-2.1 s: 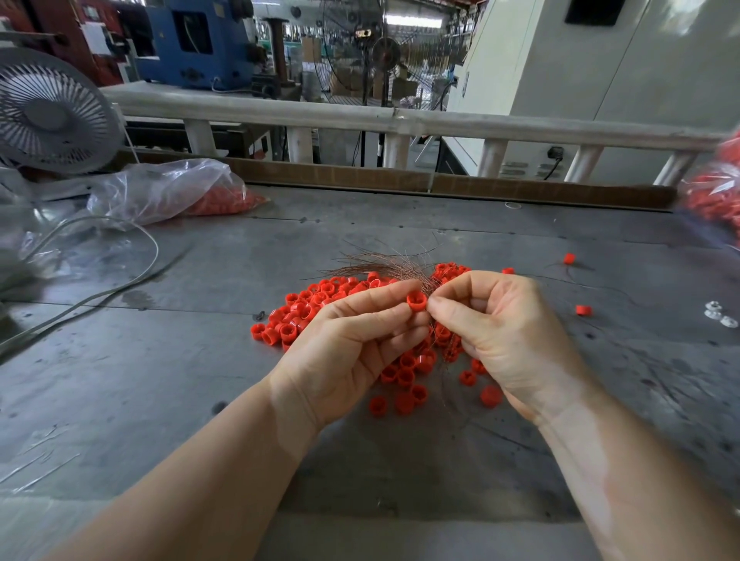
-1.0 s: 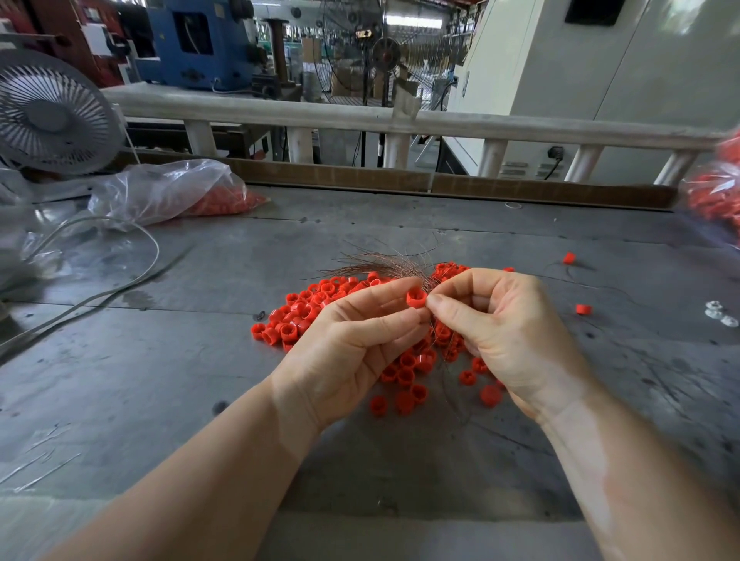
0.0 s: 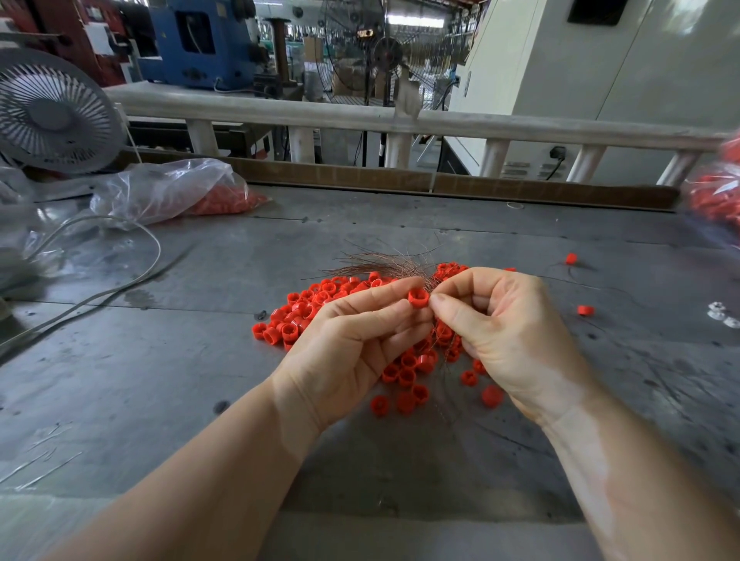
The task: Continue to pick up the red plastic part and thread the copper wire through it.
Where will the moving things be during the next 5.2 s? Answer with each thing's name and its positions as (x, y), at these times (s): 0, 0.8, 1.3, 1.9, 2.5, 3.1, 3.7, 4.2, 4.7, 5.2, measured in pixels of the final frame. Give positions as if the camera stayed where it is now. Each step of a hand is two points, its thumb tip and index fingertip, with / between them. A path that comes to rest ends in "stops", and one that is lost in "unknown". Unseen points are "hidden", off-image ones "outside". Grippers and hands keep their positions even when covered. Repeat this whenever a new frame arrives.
thin copper wire: (446, 376) (446, 376) (446, 377) (448, 380) (448, 384) (447, 385) (447, 384) (449, 385) (451, 388) (484, 429)
left hand: (412, 314)/(433, 287) (413, 317)/(432, 287) (415, 316)/(431, 284) (415, 315)/(436, 288) (413, 320)/(440, 297) (414, 316)/(438, 293) (418, 319)/(439, 295) (417, 321)/(439, 295) (418, 327)/(439, 301) (416, 316)/(435, 286)
right hand: (425, 295)/(427, 305) (425, 294)/(428, 301) (425, 294)/(428, 303) (422, 300)/(423, 304) (424, 306)/(425, 314) (422, 304)/(428, 304) (433, 313)/(436, 311) stops

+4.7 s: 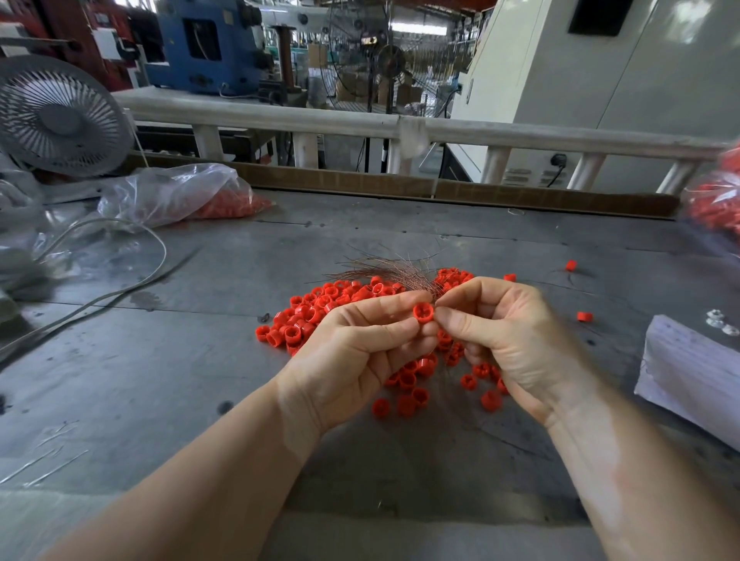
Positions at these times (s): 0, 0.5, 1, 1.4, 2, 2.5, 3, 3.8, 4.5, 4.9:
thin copper wire: (451, 391) (483, 431) (475, 441) (468, 418) (478, 427) (474, 425) (465, 424) (480, 423) (484, 421) (474, 423)
left hand: (418, 331)/(439, 305) (417, 320)/(436, 291) (418, 320)/(439, 293) (419, 318)/(439, 294) (416, 324)/(436, 301) (416, 323)/(436, 300) (416, 326)/(434, 307) stops
right hand: (435, 317)/(433, 314) (437, 317)/(432, 322) (434, 323)/(429, 328) (428, 328)/(422, 330) (419, 324)/(418, 330) (416, 323)/(411, 328) (461, 307)/(459, 305) (473, 331)/(475, 333) (461, 317)/(470, 326) (445, 315)/(447, 300)

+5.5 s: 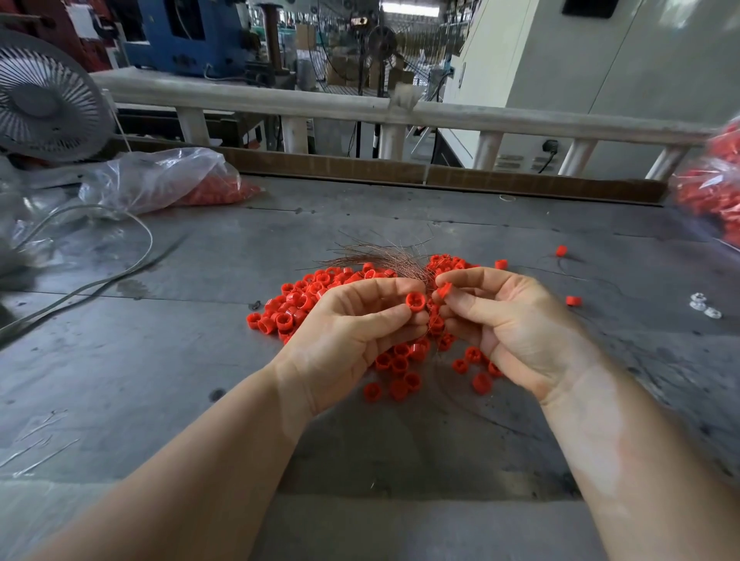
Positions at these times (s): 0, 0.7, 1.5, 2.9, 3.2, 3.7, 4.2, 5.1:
small red plastic insert: (443, 290) (445, 288) (440, 282) (431, 285) (432, 283) (432, 284) (415, 288) (412, 293)
right hand: (446, 299)/(436, 283) (441, 292)/(454, 277) (445, 291)/(439, 281) (439, 295)/(436, 286) (442, 293)/(436, 282) (442, 290)/(436, 280) (415, 292)/(415, 291) (414, 297)/(415, 295)

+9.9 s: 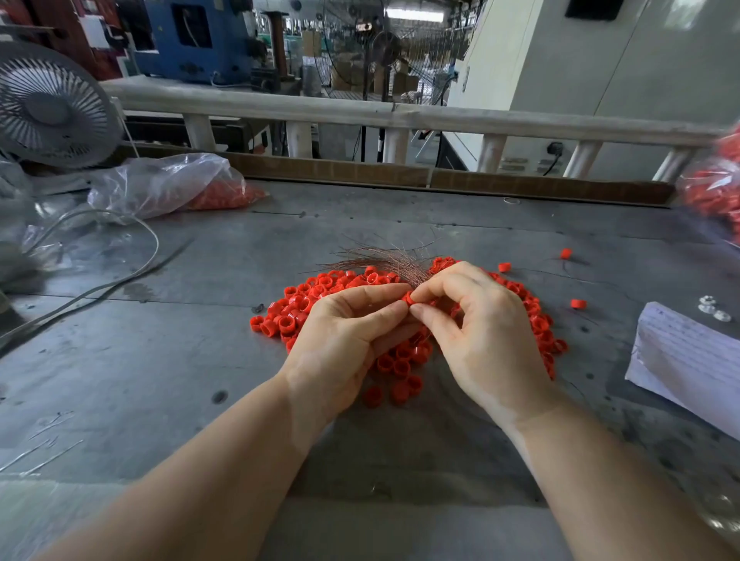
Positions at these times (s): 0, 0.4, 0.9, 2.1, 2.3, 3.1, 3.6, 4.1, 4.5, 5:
right hand: (411, 304)/(413, 301) (412, 302)/(412, 300) (415, 298)/(412, 300) (412, 299)/(412, 299) (414, 299)/(414, 299) (414, 300)/(411, 300) (443, 304)/(440, 306) (426, 291)/(403, 285) (417, 301)/(408, 286) (419, 303)/(415, 295)

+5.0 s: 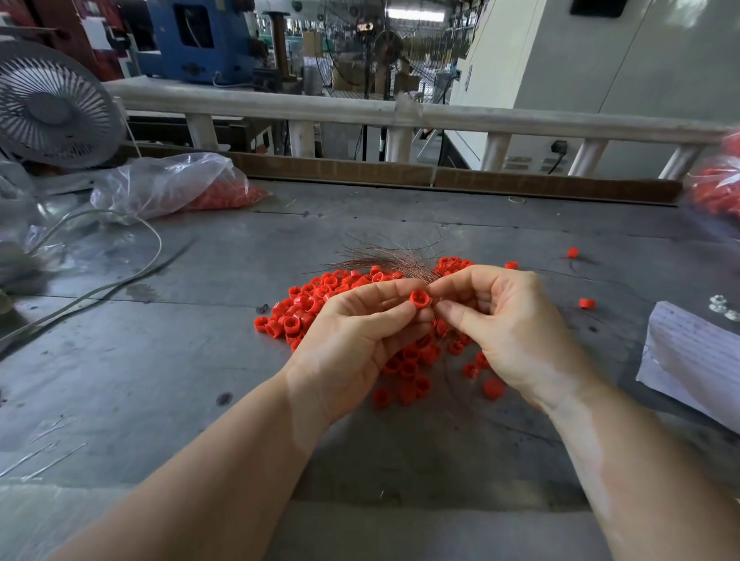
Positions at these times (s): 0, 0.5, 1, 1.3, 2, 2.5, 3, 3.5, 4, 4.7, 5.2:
thin copper wire: (457, 393) (455, 394) (464, 408) (466, 407) (461, 399) (449, 391) (449, 392) (451, 388) (452, 382) (438, 365) (438, 365)

